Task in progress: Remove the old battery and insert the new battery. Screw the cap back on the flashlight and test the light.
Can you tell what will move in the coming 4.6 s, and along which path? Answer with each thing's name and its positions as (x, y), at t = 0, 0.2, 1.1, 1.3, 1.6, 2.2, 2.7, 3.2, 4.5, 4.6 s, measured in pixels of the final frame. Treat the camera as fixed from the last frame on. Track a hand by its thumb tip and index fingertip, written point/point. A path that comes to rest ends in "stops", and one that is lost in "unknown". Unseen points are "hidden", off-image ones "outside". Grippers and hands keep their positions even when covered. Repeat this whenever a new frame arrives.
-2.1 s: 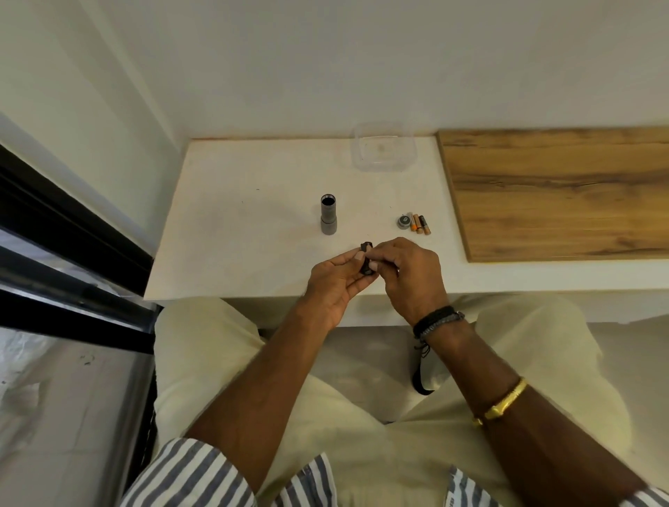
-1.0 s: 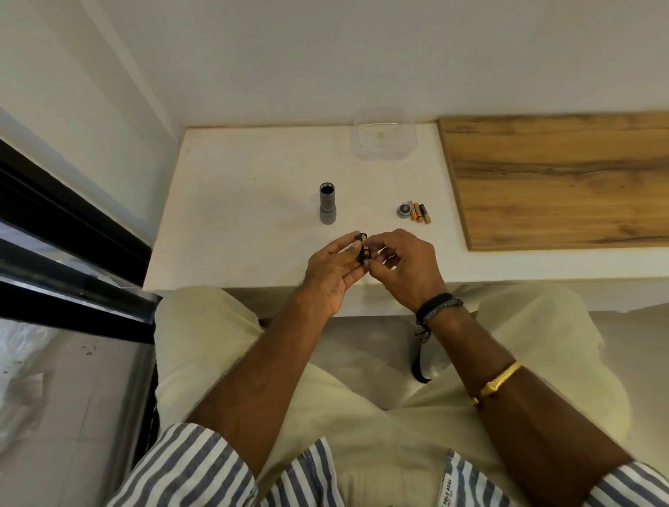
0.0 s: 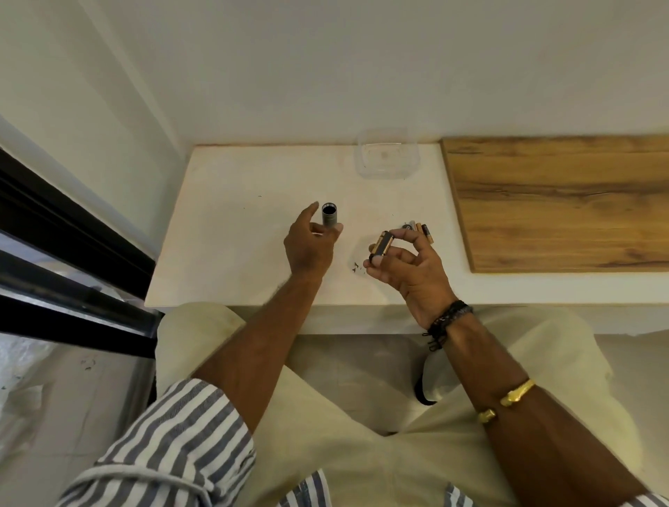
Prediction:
gray metal flashlight: (329, 220) (329, 219) (363, 257) (363, 256) (362, 257) (355, 255) (352, 253) (356, 258) (356, 266) (356, 266)
silver flashlight end cap: (409, 227) (409, 227) (409, 227) (409, 227) (409, 227) (407, 229) (401, 232) (380, 253) (375, 264) (373, 266)
left hand: (338, 222)/(315, 205) (336, 218)/(325, 209) (369, 263)/(360, 245) (367, 264)/(359, 244) (364, 265)/(357, 245) (359, 263)/(350, 252) (355, 260)/(347, 248) (356, 266)/(350, 251) (354, 271)/(355, 263) (352, 270)/(356, 262)
right hand: (374, 262)/(388, 236) (384, 248)/(390, 236) (391, 248)/(402, 239) (385, 251)/(388, 246) (391, 249)/(384, 248) (405, 235)/(409, 223) (395, 233)/(405, 229) (377, 262)/(380, 245) (374, 271)/(372, 254) (373, 271)/(370, 254)

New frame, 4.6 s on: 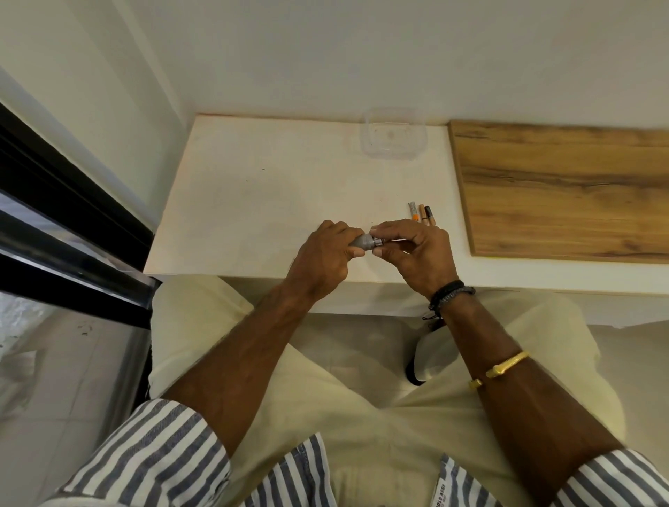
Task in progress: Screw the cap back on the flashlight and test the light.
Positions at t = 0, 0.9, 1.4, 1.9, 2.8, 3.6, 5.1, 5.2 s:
gray metal flashlight: (360, 241) (365, 241) (363, 240) (367, 243) (365, 242) (366, 242) (382, 245) (387, 245)
left hand: (355, 245)/(359, 238) (363, 246)/(363, 234) (360, 245)/(359, 234) (367, 247)/(366, 235) (363, 245)/(361, 236) (364, 247)/(363, 239) (358, 224)/(351, 218) (339, 207)/(348, 218)
right hand: (377, 247)/(375, 230) (383, 226)/(379, 242) (380, 239)/(380, 229) (382, 235)/(384, 230) (383, 240)/(382, 234) (384, 238)/(385, 237) (403, 226)/(393, 225) (412, 222)/(397, 221)

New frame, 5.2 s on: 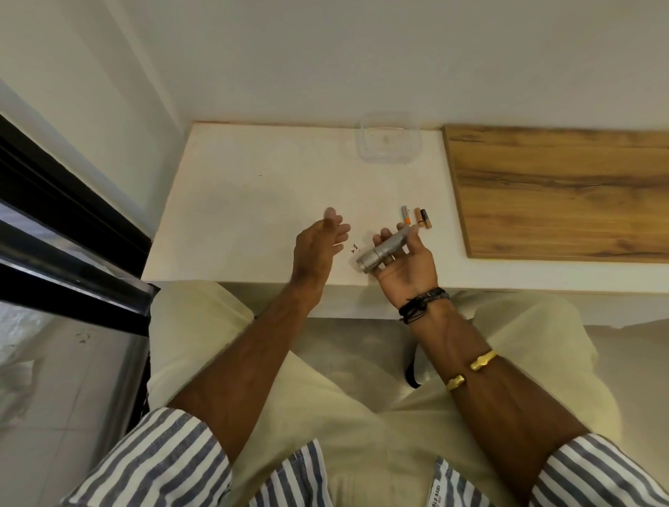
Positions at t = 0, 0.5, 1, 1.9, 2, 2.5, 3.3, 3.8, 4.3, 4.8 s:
gray metal flashlight: (384, 249) (393, 247) (396, 245) (394, 242) (393, 240) (397, 245) (396, 241) (401, 206) (421, 211) (388, 214)
left hand: (335, 212)/(344, 222) (285, 205)/(330, 218) (284, 201)/(330, 218) (288, 202)/(335, 217) (289, 203)/(337, 218) (289, 204)/(335, 218) (289, 205)/(335, 219) (271, 207)/(304, 215) (267, 209)/(301, 216) (274, 205)/(320, 216)
right hand: (407, 226)/(393, 225) (421, 236)/(411, 231) (425, 233)/(414, 230) (426, 226)/(413, 225) (415, 226)/(410, 221) (426, 231)/(415, 228) (423, 224)/(414, 223) (387, 214)/(398, 198) (409, 209)/(414, 199) (397, 206)/(399, 202)

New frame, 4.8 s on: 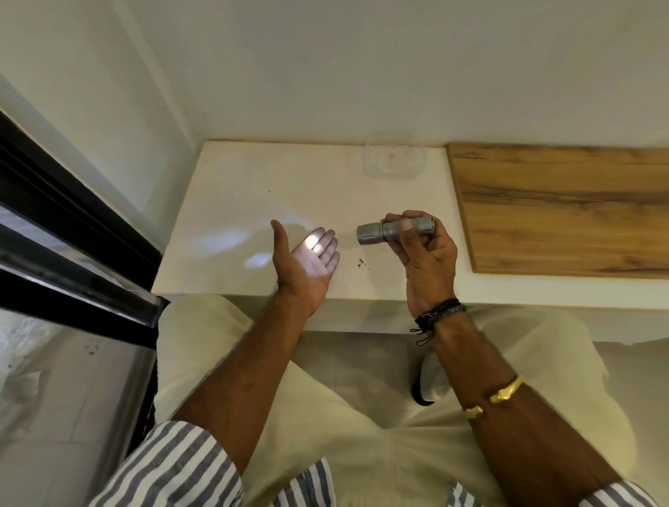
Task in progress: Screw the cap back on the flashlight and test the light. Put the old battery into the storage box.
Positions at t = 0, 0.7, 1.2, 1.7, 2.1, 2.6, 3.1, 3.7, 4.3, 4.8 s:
gray metal flashlight: (395, 230) (409, 252) (402, 250) (358, 248) (334, 193) (326, 140) (324, 132) stops
left hand: (283, 221)/(327, 231) (305, 223)/(346, 238) (323, 223)/(350, 237) (363, 255)/(353, 232) (338, 199)/(333, 188) (328, 136)/(330, 134) (324, 130)/(324, 125) (324, 144)/(317, 137) (405, 228)/(409, 215) (397, 232)/(405, 228)
right hand: (404, 222)/(405, 218) (437, 232)/(420, 234) (433, 229)/(417, 233) (378, 214)/(379, 217) (340, 174)/(333, 163) (324, 133)/(333, 116) (322, 126)/(330, 111) (351, 142)/(354, 132) (437, 224)/(438, 220) (420, 233)/(428, 230)

